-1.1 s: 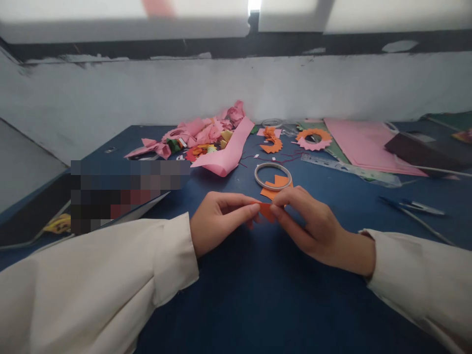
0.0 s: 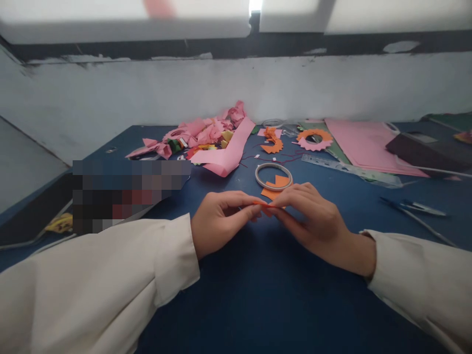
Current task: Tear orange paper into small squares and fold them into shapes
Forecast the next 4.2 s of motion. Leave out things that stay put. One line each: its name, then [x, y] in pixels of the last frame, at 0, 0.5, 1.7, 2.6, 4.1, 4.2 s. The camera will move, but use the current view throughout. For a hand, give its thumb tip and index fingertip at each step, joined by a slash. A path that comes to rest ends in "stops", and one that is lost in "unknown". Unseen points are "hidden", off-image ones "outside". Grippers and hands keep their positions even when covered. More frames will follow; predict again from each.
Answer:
left hand: [262, 209]/[272, 208] [267, 213]/[271, 210] [258, 205]/[274, 215] [260, 207]/[262, 208] [260, 215]/[267, 223] [260, 215]/[268, 222]
right hand: [272, 210]/[272, 212] [272, 213]/[274, 214] [277, 211]/[276, 220] [272, 212]/[275, 218] [282, 203]/[277, 213] [278, 208]/[275, 213]

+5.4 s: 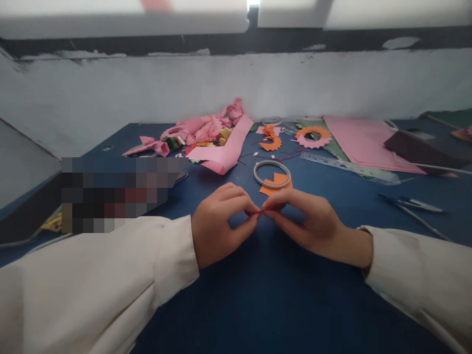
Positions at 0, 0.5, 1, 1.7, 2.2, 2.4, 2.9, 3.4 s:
right hand: [271, 214]/[266, 212] [273, 212]/[266, 212] [281, 207]/[265, 209] [281, 208]/[265, 210] [278, 206]/[265, 210] stops

